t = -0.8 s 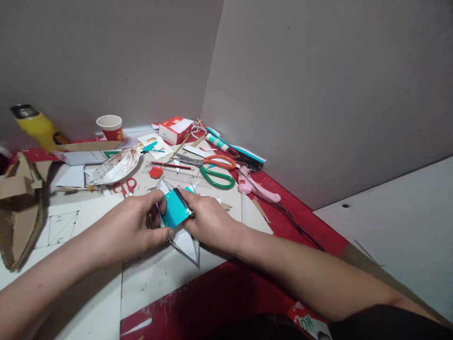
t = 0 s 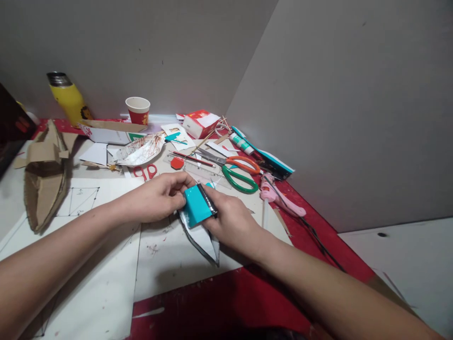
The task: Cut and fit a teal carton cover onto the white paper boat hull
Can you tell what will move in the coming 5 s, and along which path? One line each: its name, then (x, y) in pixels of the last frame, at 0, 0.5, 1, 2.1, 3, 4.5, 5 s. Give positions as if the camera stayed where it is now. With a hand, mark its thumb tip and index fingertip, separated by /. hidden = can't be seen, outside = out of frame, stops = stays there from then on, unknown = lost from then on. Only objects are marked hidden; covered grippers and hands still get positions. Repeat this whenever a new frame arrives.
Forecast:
teal carton cover with black ST band: (199, 204) (195, 207) (196, 207) (208, 186) (216, 175) (195, 172) (194, 174)
white paper boat hull: (201, 234) (200, 236) (199, 235) (200, 199) (213, 179) (190, 193) (190, 195)
left hand: (187, 205)/(197, 199) (182, 200)/(196, 202) (178, 199)/(202, 189) (192, 202)/(198, 209) (194, 186)/(201, 179) (175, 185)/(183, 150) (175, 189)/(184, 156)
right hand: (203, 214)/(193, 197) (203, 215)/(192, 194) (201, 213)/(191, 193) (214, 193)/(216, 154) (221, 185)/(250, 135) (204, 184)/(205, 154) (200, 188)/(200, 160)

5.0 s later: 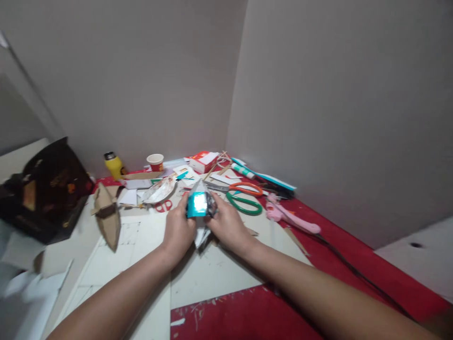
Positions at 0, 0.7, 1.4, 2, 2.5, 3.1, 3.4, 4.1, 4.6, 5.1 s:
teal carton cover with black ST band: (200, 204) (196, 204) (195, 206) (203, 199) (197, 196) (170, 176) (164, 181) (164, 191) (169, 185) (197, 191)
red and black pencil: (203, 191) (203, 191) (203, 191) (203, 191) (203, 191) (203, 191) (203, 191) (199, 188) (222, 172) (304, 192)
left hand: (187, 217)/(190, 192) (188, 215)/(190, 193) (188, 213)/(188, 196) (201, 207)/(198, 185) (194, 196)/(191, 194) (173, 183)/(168, 180) (167, 189)/(163, 185) (163, 189)/(163, 189) (169, 186)/(169, 183) (201, 194)/(200, 190)
right hand: (206, 215)/(202, 193) (201, 214)/(203, 194) (203, 220)/(207, 192) (216, 205)/(209, 182) (225, 196)/(219, 176) (252, 197)/(245, 192) (266, 176)/(263, 178) (208, 193)/(205, 195) (227, 189)/(213, 174) (290, 197)/(279, 188)

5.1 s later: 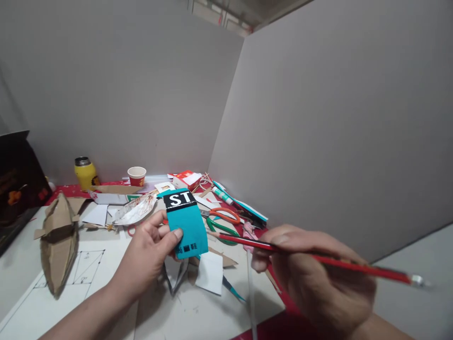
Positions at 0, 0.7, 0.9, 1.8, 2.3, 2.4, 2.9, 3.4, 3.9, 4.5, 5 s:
teal carton cover with black ST band: (184, 222) (171, 208) (173, 211) (186, 211) (177, 216) (175, 219) (184, 201) (182, 200) (161, 210) (179, 222) (179, 229)
red and black pencil: hidden hidden hidden hidden hidden hidden hidden (214, 252) (196, 256) (214, 227) (205, 233)
left hand: (189, 227)/(186, 220) (177, 217)/(179, 202) (182, 219)/(184, 208) (184, 234)/(200, 223) (171, 231)/(187, 225) (168, 231)/(180, 229) (160, 213)/(159, 188) (186, 225)/(174, 189) (163, 220)/(174, 201) (177, 236)/(176, 208) (172, 243)/(176, 217)
right hand: (289, 251)/(281, 242) (221, 239)/(223, 234) (209, 242)/(207, 238) (189, 241)/(193, 179) (182, 237)/(180, 199) (180, 240)/(179, 206) (184, 220)/(188, 205) (181, 219)/(182, 201) (173, 237)/(169, 213) (192, 237)/(181, 220) (191, 243)/(183, 226)

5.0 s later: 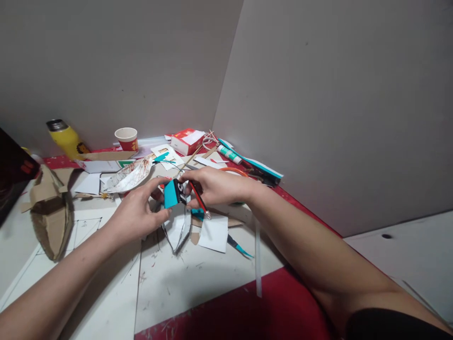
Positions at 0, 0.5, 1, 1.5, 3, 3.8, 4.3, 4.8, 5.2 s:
teal carton cover with black ST band: (174, 194) (174, 196) (172, 197) (176, 196) (172, 199) (171, 201) (170, 202) (168, 203) (167, 197)
red and black pencil: (198, 197) (199, 201) (202, 204) (201, 204) (198, 208) (199, 211) (196, 211) (193, 210) (191, 210)
left hand: (166, 209)/(170, 182) (167, 212)/(172, 186) (164, 213)/(170, 184) (168, 211)/(172, 183) (160, 217)/(164, 185) (162, 219)/(160, 184) (164, 219)/(158, 186) (160, 222)/(159, 189) (156, 214)/(158, 182)

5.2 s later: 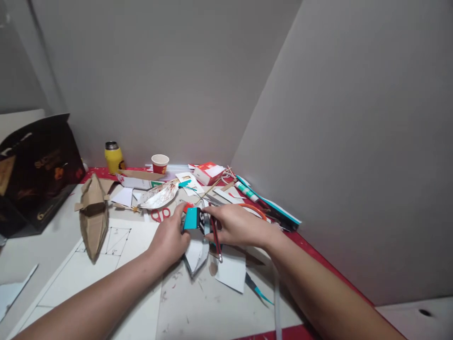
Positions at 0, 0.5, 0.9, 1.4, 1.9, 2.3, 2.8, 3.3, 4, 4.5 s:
teal carton cover with black ST band: (194, 219) (195, 218) (195, 220) (196, 218) (195, 218) (199, 214) (218, 237) (216, 229) (209, 212) (213, 225)
red and black pencil: (216, 236) (215, 234) (215, 236) (213, 236) (214, 234) (227, 232) (269, 222) (277, 224) outside (349, 256)
left hand: (182, 233)/(187, 204) (182, 231)/(188, 207) (182, 231)/(188, 208) (183, 230)/(186, 226) (181, 229)/(184, 229) (178, 217)/(184, 218) (194, 235)/(206, 225) (190, 217)/(209, 206) (208, 202)/(210, 184) (216, 209)/(212, 189)
right hand: (209, 236)/(201, 218) (210, 236)/(207, 223) (211, 236)/(208, 223) (210, 235)/(207, 222) (210, 235)/(205, 221) (214, 237)/(208, 217) (217, 224)/(213, 226) (219, 218)/(211, 215) (325, 197)/(298, 173) (249, 222)/(254, 222)

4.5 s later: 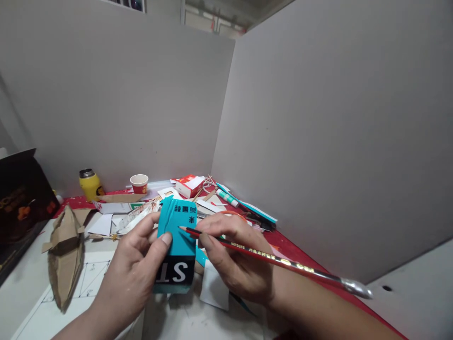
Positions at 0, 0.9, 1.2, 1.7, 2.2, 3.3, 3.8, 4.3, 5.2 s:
teal carton cover with black ST band: (176, 246) (178, 249) (179, 250) (169, 245) (167, 234) (171, 225) (167, 228) stops
red and black pencil: (273, 258) (270, 256) (278, 258) (250, 251) (213, 246) (212, 234) (207, 239) stops
left hand: (176, 230)/(177, 208) (178, 235)/(179, 212) (178, 236)/(179, 212) (166, 222)/(169, 213) (160, 220)/(161, 215) (163, 218)/(167, 222) (163, 222)/(163, 226) (171, 225)/(174, 223) (166, 225)/(171, 225)
right hand: (201, 238)/(200, 239) (199, 236)/(198, 241) (203, 233)/(201, 239) (215, 216)/(205, 211) (170, 238)/(164, 231) (174, 228)/(171, 226) (170, 234)/(171, 234) stops

